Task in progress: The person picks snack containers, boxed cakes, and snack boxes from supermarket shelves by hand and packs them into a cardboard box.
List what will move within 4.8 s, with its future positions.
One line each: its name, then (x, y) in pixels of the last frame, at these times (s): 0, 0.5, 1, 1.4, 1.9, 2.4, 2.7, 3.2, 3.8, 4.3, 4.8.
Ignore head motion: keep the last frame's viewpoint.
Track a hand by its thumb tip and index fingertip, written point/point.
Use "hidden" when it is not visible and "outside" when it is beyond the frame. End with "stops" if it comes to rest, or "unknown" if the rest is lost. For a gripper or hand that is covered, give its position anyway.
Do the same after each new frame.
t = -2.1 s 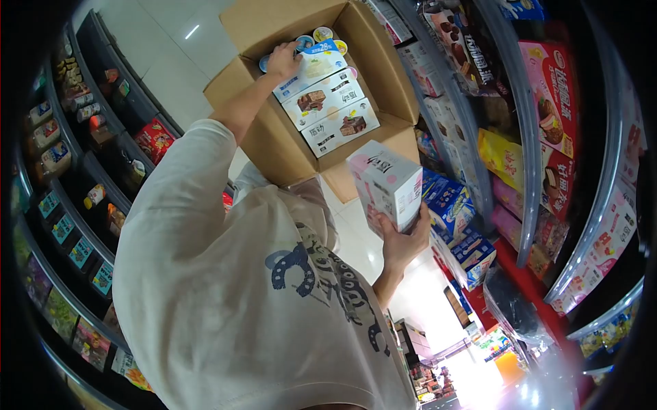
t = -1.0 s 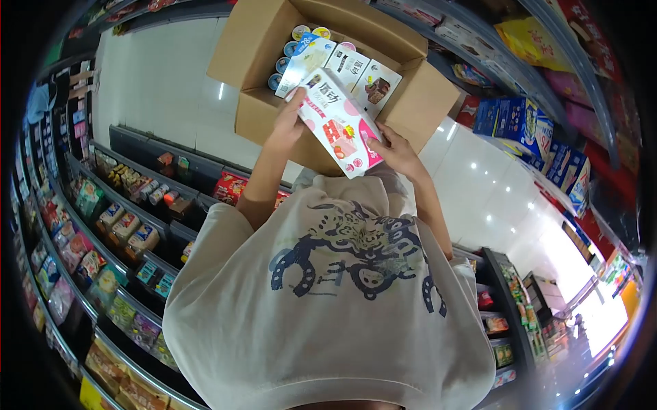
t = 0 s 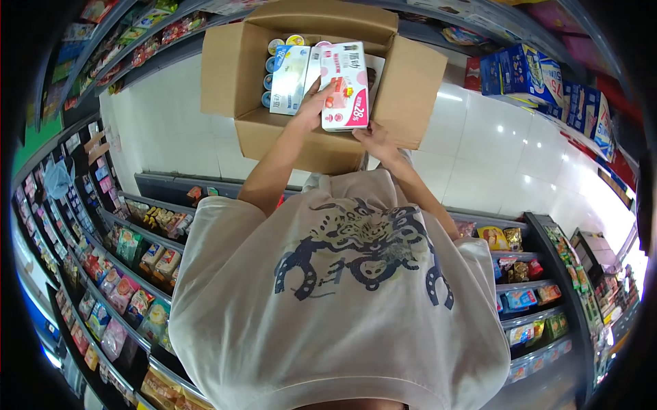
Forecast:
pink and white strawberry cake box: (344, 86) (359, 91) stops
pink and white strawberry cake box: hidden hidden hidden hidden hidden hidden hidden hidden (276, 82) (321, 83) (325, 81)
pink and white strawberry cake box: hidden hidden hidden hidden hidden hidden hidden hidden (470, 89) (446, 106) (439, 107)
left hand: (332, 82)/(330, 77) (350, 93)/(339, 75) (329, 57)/(321, 38) unknown
right hand: (352, 132)/(364, 127) (370, 132)/(378, 122) (357, 108)/(359, 91) (548, 75)/(547, 37) unknown

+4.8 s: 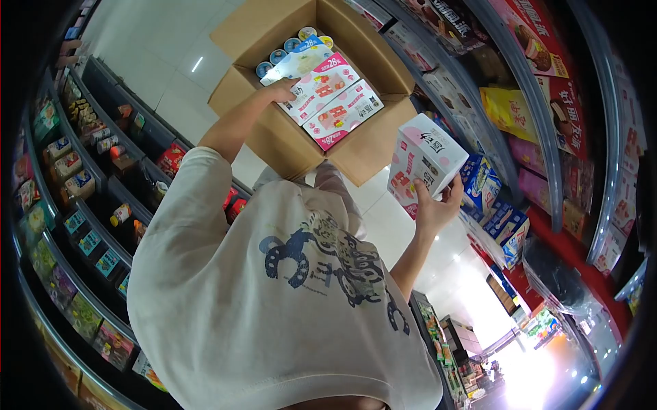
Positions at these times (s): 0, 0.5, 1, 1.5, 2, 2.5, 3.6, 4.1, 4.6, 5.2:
pink and white strawberry cake box: (426, 166) (425, 160) (409, 136) (299, 48) (294, 65) (301, 61) (292, 67) stops
pink and white strawberry cake box: hidden hidden hidden hidden hidden hidden (610, 258) (610, 246) (608, 251) (585, 295)
left hand: (293, 100)/(300, 79) (293, 99)/(302, 84) (323, 95)/(329, 70) (294, 43)/(294, 25) (292, 62)/(289, 56) (284, 71)/(283, 58) (319, 146)/(316, 138) (320, 148)/(316, 139) stops
right hand: (416, 180)/(450, 168) (415, 174)/(449, 164) (418, 142)/(429, 135) (348, 119)/(354, 110) (377, 152)/(378, 147) (377, 152)/(373, 146) (604, 277)/(609, 284) (608, 254)/(623, 263) (606, 262)/(619, 273) (577, 305)/(576, 336)

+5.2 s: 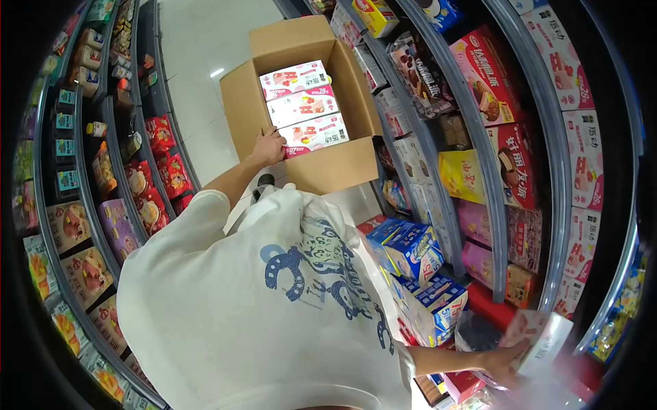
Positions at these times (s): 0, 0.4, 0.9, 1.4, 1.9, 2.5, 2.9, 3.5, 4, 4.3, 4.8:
pink and white strawberry cake box: (536, 343) (394, 201) (315, 120) (292, 71) (292, 71) (286, 59) stops
left hand: (281, 151)/(282, 144) (316, 147)/(319, 141) (260, 117)/(278, 119) (274, 85)/(252, 74) (274, 88)/(268, 70) (263, 78)/(264, 66) (262, 78)/(264, 66) (262, 80)/(262, 68) (258, 84)/(258, 74) stops
right hand: (530, 336)/(534, 370) (431, 214)/(439, 208) (349, 107)/(340, 107) (325, 66)/(317, 73) (317, 69)/(332, 72) (313, 64)/(325, 57) (310, 67)/(324, 56) (309, 67)/(330, 58) (318, 71)/(332, 61) stops

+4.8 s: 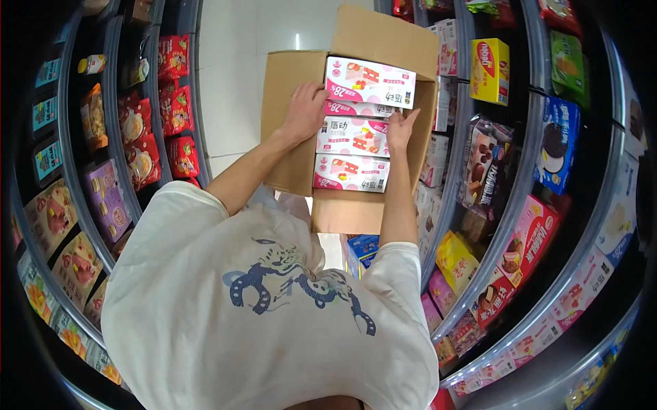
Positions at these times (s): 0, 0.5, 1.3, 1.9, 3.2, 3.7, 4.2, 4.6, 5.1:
left hand: (322, 105)/(327, 94) (330, 100)/(330, 88) (402, 123)/(410, 111) (362, 231)/(374, 227) (203, 214)/(205, 202) (195, 202)/(197, 191) (179, 148)/(180, 138) (209, 96)/(215, 89) (182, 42)/(186, 41)
right hand: (394, 114)/(417, 110) (398, 211)/(415, 204) (382, 278)/(385, 271) (376, 266)/(378, 258) (273, 229)/(275, 225) (224, 203)/(230, 192) (183, 124)/(188, 113) (246, 114)/(254, 110) (212, 52)/(225, 51)

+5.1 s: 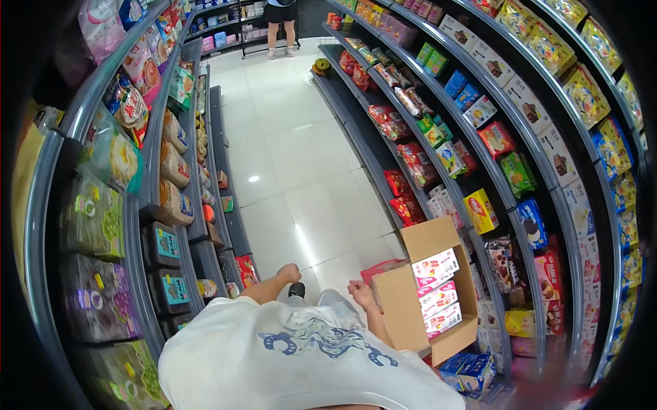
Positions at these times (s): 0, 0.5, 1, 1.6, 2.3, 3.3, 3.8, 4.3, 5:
left hand: (299, 277)/(297, 275) (288, 250)/(284, 246) (265, 230)/(263, 233) (287, 167)/(285, 170) (295, 134)/(294, 137) (274, 92)/(274, 92) (300, 58)/(300, 60) (280, 60)/(279, 63) outside
right hand: (349, 286)/(351, 282) (333, 234)/(335, 230) (342, 203)/(344, 201) (363, 172)/(366, 173) (359, 159)/(361, 166) (344, 87)/(347, 91) (328, 90)/(329, 92) (322, 52)/(325, 55) (329, 2)/(330, 2)

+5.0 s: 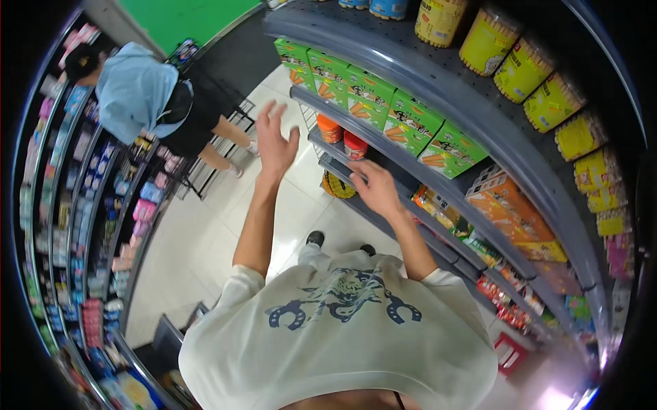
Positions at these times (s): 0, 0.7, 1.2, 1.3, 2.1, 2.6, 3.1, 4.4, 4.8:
green wafer roll snack box: (296, 66) (294, 65) (282, 92) (278, 122) (355, 233) (364, 209) (372, 234) (378, 236) (372, 244)
green wafer roll snack box: (328, 80) (328, 80) (328, 80) (328, 80) (330, 81) (325, 181) (351, 219) (373, 234) (367, 241)
green wafer roll snack box: (369, 98) (369, 98) (369, 98) (369, 98) (369, 98) (369, 98) (369, 98) (351, 215) (352, 223)
left hand: (295, 131)/(285, 107) (285, 71)/(283, 47) (262, 106)/(257, 95) (265, 129)/(258, 118) (318, 84)/(316, 58) (321, 161)/(324, 133) (360, 192)/(367, 171) (362, 192)/(367, 170) (366, 201)/(375, 189)
right hand: (355, 177)/(352, 165) (320, 147)/(323, 135) (304, 162)/(316, 140) (295, 165)/(317, 132) (354, 225)/(368, 216) (373, 192)/(372, 190) (365, 215)/(376, 207) (384, 217)/(384, 214) (378, 226)/(397, 223)

